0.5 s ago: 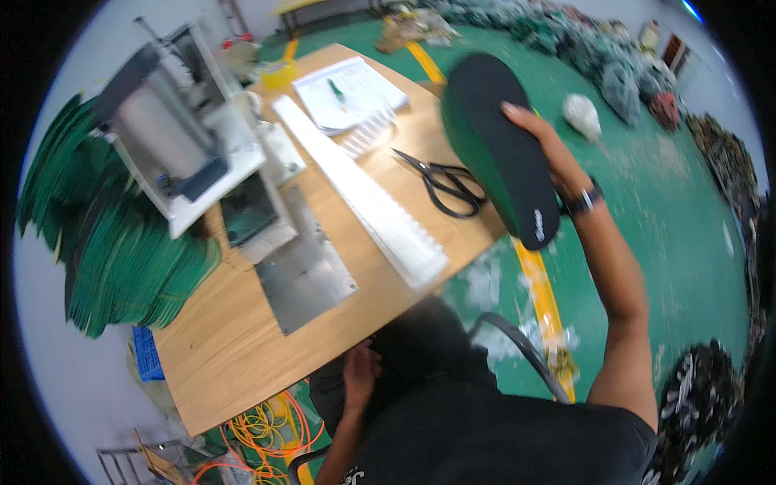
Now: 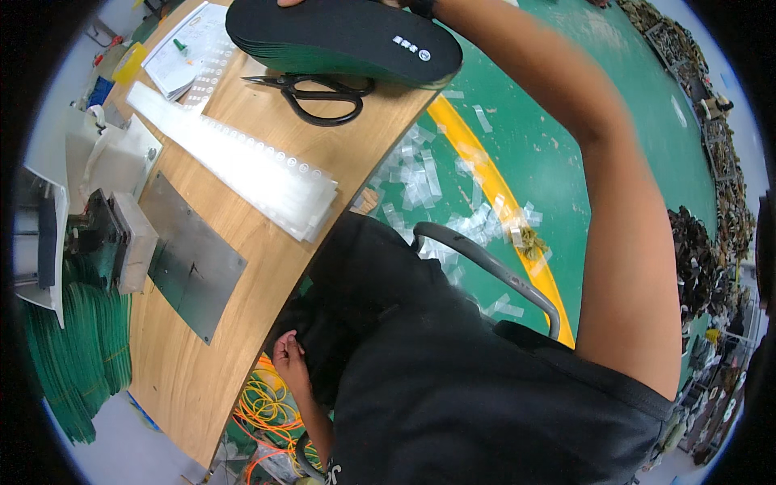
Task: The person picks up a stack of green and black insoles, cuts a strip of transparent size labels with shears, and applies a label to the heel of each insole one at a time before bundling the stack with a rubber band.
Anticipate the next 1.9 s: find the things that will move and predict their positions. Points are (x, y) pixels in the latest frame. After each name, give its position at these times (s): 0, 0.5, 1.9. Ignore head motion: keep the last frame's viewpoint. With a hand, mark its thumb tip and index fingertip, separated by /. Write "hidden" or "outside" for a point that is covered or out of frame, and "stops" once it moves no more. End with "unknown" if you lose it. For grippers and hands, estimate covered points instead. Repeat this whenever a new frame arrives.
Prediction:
stack of green and black insoles: (342, 41) (348, 37) (311, 60)
left hand: (291, 336)/(295, 333) (289, 334)/(292, 329) (308, 456)/(286, 455)
right hand: outside/(293, 29) (294, 1)/(296, 25) (435, 160)/(409, 133)

